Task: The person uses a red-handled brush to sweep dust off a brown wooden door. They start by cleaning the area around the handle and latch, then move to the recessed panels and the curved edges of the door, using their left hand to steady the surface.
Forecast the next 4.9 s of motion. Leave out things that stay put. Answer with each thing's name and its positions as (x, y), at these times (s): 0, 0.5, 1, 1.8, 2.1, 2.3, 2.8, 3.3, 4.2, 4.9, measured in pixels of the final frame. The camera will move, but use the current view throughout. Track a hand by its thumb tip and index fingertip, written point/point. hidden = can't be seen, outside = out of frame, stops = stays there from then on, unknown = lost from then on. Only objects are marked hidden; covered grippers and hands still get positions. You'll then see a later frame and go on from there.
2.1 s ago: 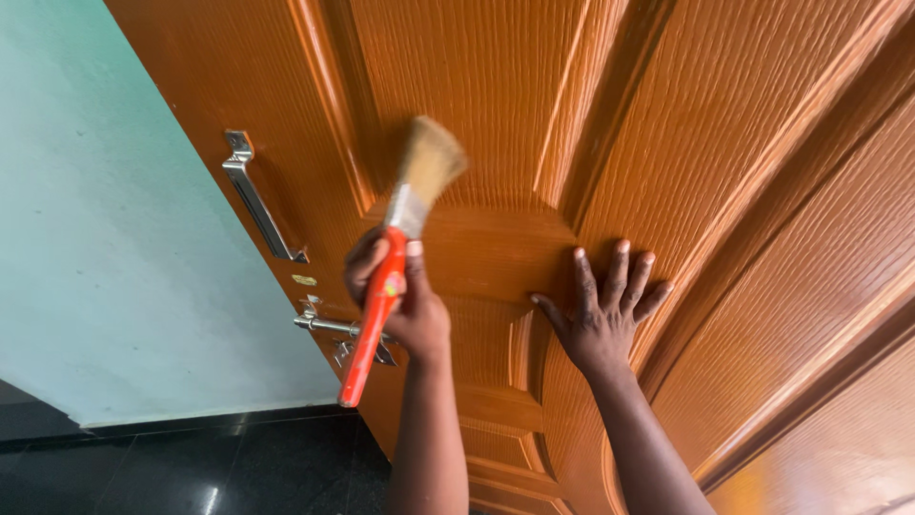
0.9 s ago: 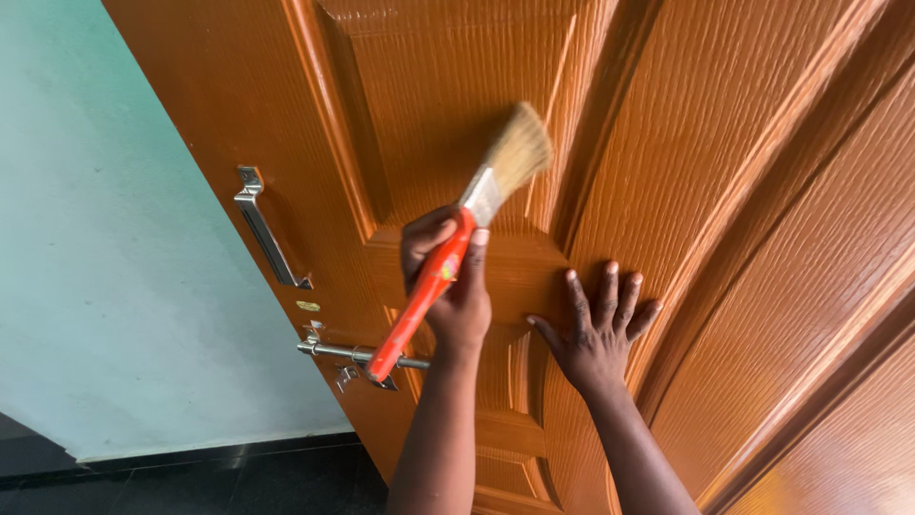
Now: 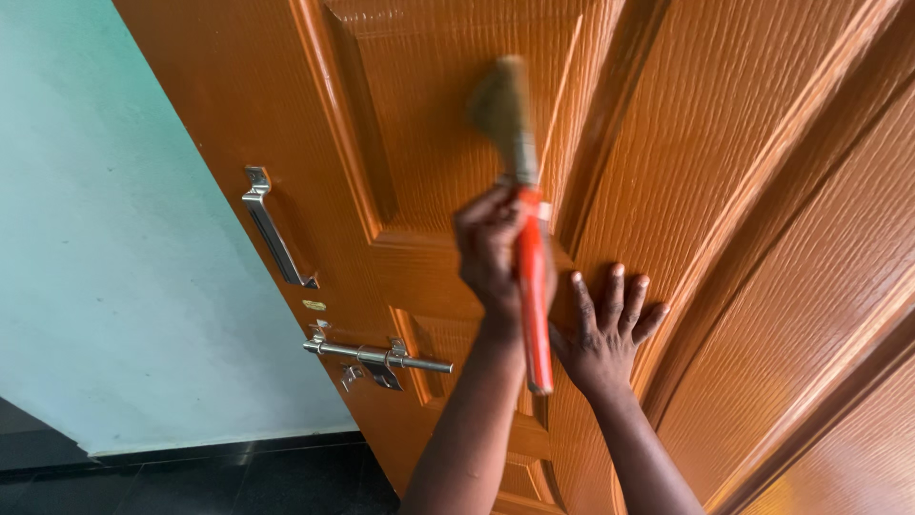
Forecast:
red-handled paintbrush: (529, 212) (487, 154) (426, 146) (415, 249) (444, 257) (443, 250) (336, 175) (280, 218) (374, 120) (492, 109)
left hand: (535, 205)/(522, 205) (508, 165)/(480, 155) (447, 159)/(415, 149) (430, 249)/(417, 243) (450, 264)/(453, 245) (412, 236)/(391, 209) (262, 193)/(240, 197) (281, 203)/(270, 219) (374, 131)/(336, 79) (394, 149)/(343, 97)
right hand: (547, 320)/(577, 275) (539, 324)/(578, 275) (539, 326)/(578, 277) (482, 349)/(534, 276) (426, 342)/(455, 283) (437, 305)/(466, 267) (339, 222)/(356, 180) (298, 241)/(300, 213) (382, 163)/(401, 134) (502, 158)/(527, 135)

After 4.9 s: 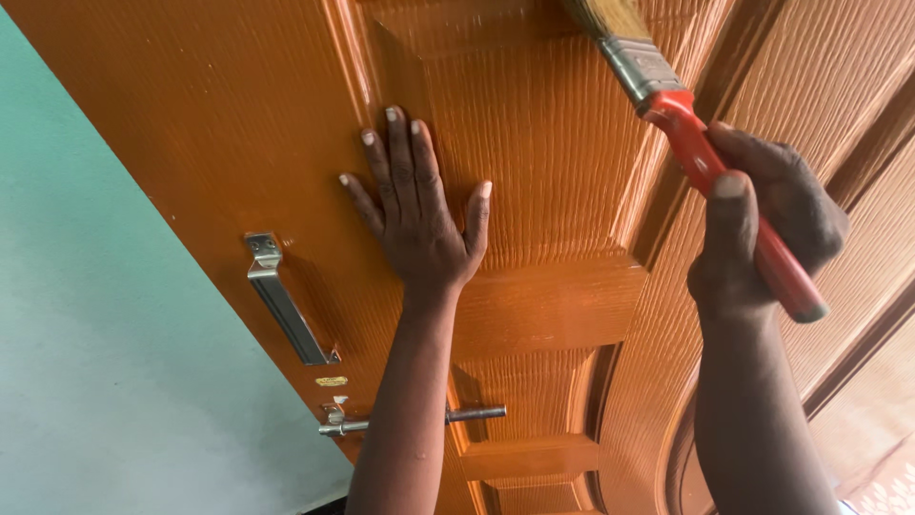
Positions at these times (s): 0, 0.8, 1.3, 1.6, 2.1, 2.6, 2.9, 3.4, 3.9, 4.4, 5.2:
red-handled paintbrush: (675, 117) (622, 165) (583, 184) (532, 195) (584, 149) (808, 119) (769, 173) (747, 303) (783, 332) outside outside
left hand: (482, 181)/(414, 127) (472, 182)/(420, 132) (468, 184)/(418, 136) (469, 189)/(416, 139) (461, 191)/(414, 143) (459, 194)/(419, 147) (461, 195)/(418, 146) (511, 228)/(441, 198) (511, 236)/(443, 206) (513, 232)/(442, 202) (660, 159)/(641, 93)
right hand: (727, 174)/(715, 142) (648, 227)/(660, 187) (615, 227)/(623, 202) (557, 242)/(570, 202) (590, 195)/(609, 168) (823, 178)/(825, 145) (795, 230)/(800, 199) (795, 344)/(787, 320) (858, 378)/(817, 359) outside outside

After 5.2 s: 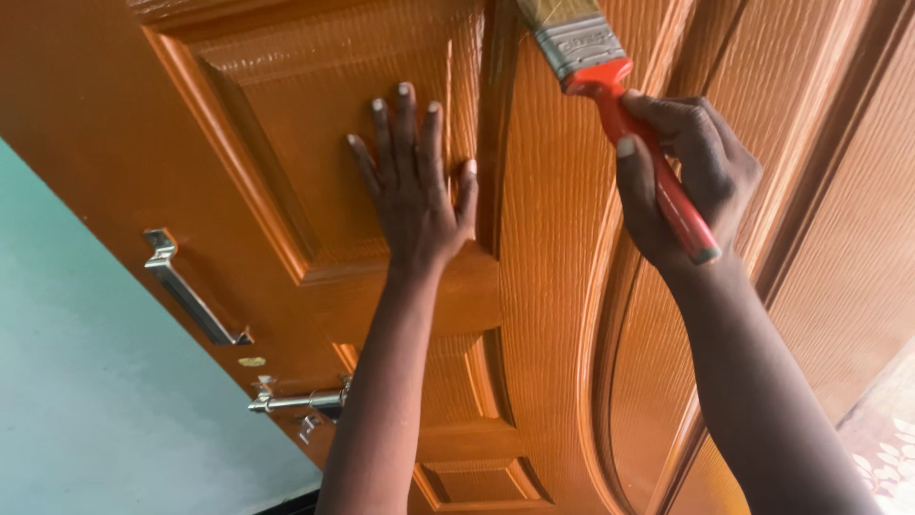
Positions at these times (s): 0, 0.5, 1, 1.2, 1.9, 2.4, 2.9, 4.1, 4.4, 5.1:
red-handled paintbrush: (603, 89) (576, 314) (730, 173) (671, 166) (769, 38) outside (736, 79) (603, 300) (657, 247) (601, 288)
left hand: (470, 158)/(427, 103) (461, 165)/(426, 117) (460, 180)/(427, 135) (460, 183)/(429, 138) (459, 182)/(430, 140) (462, 182)/(431, 141) (461, 181)/(431, 139) (464, 183)/(433, 141) (467, 186)/(436, 146) (468, 187)/(441, 149)
right hand: (631, 136)/(638, 121) (603, 349)/(605, 329) (736, 241)/(751, 200) (684, 221)/(702, 195) (828, 64)/(759, 52) (790, 53)/(762, 37) (776, 123)/(766, 113) (628, 287)/(616, 290) (716, 240)/(685, 253) (633, 314)/(629, 317)

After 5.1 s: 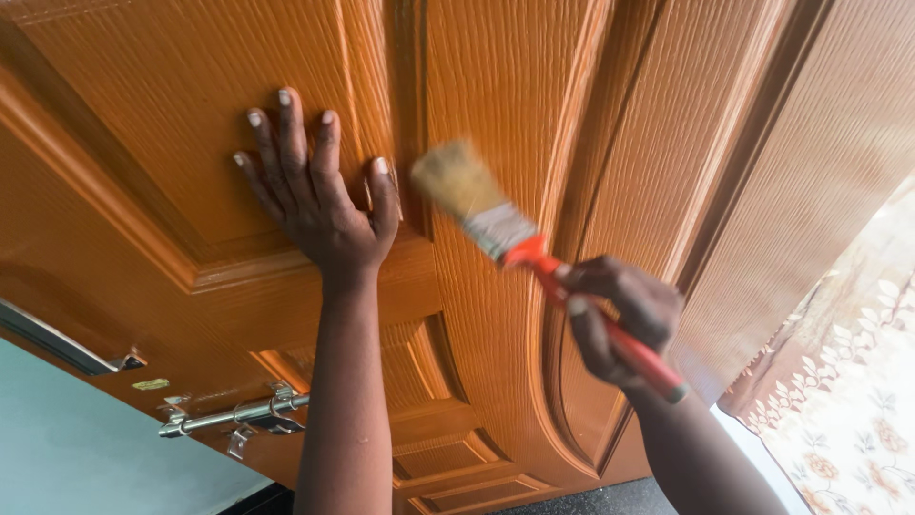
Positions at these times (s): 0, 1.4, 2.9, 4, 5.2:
red-handled paintbrush: (535, 260) (643, 261) (575, 280) (469, 362) (435, 446)
left hand: (371, 160)/(327, 116) (418, 272)/(377, 236) (413, 273)/(378, 246) (411, 355)/(383, 325) (426, 457)/(462, 429)
right hand: (571, 285)/(568, 288) (674, 309)/(672, 287) (609, 332)/(612, 308) (480, 395)/(497, 381) (445, 494)/(452, 465)

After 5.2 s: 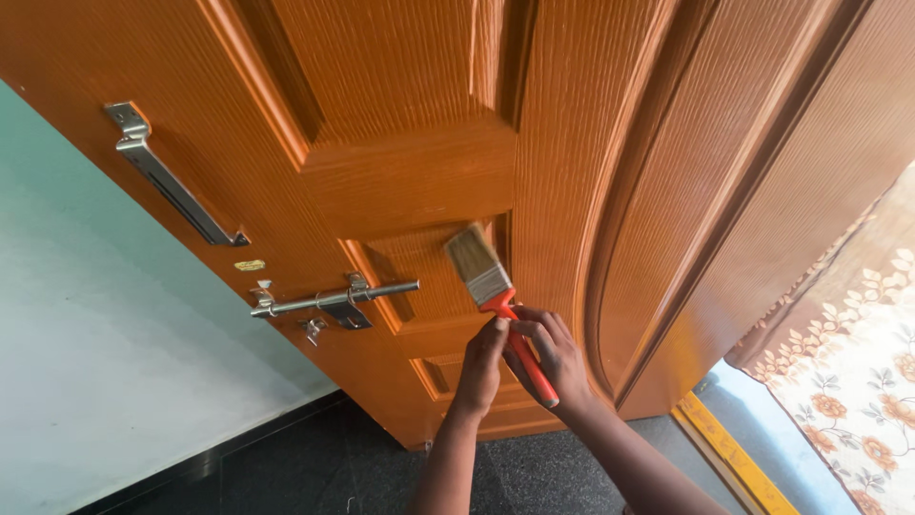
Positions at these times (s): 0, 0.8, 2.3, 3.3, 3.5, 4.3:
red-handled paintbrush: (502, 309) (465, 275) (525, 233) (493, 266) (464, 274) (405, 305)
left hand: (490, 321)/(518, 308) (459, 286)/(461, 263) (534, 251)/(524, 231) (492, 288)/(481, 257) (461, 292)/(451, 264) (431, 320)/(390, 301)
right hand: (507, 348)/(517, 323) (506, 221)/(542, 159) (503, 220)/(539, 165) (503, 219)/(544, 168) (501, 228)/(539, 167) (497, 233)/(539, 175)

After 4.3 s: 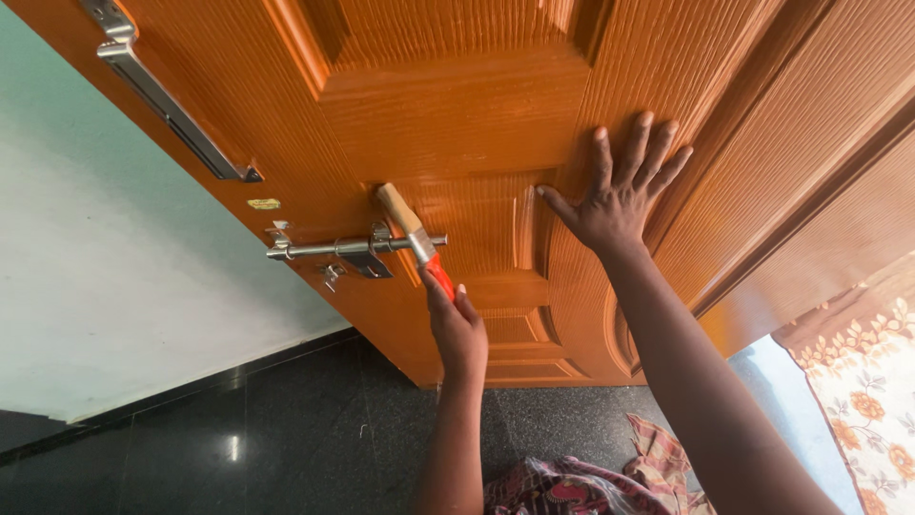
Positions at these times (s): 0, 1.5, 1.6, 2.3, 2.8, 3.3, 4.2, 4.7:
red-handled paintbrush: (433, 267) (424, 272) (409, 274) (503, 285) (560, 264) (565, 263) (554, 285) (576, 285)
left hand: (459, 286)/(417, 262) (442, 289)/(421, 266) (427, 283)/(403, 260) (495, 288)/(515, 277) (467, 229)/(442, 208) (456, 249)/(439, 224) (456, 251)/(443, 223) (456, 252)/(453, 242)
right hand: (542, 197)/(602, 135) (559, 190)/(596, 135) (560, 190)/(599, 132) (516, 372)/(510, 335) (568, 315)/(596, 301) (580, 301)/(588, 286) (569, 321)/(573, 299) (599, 320)/(598, 304)

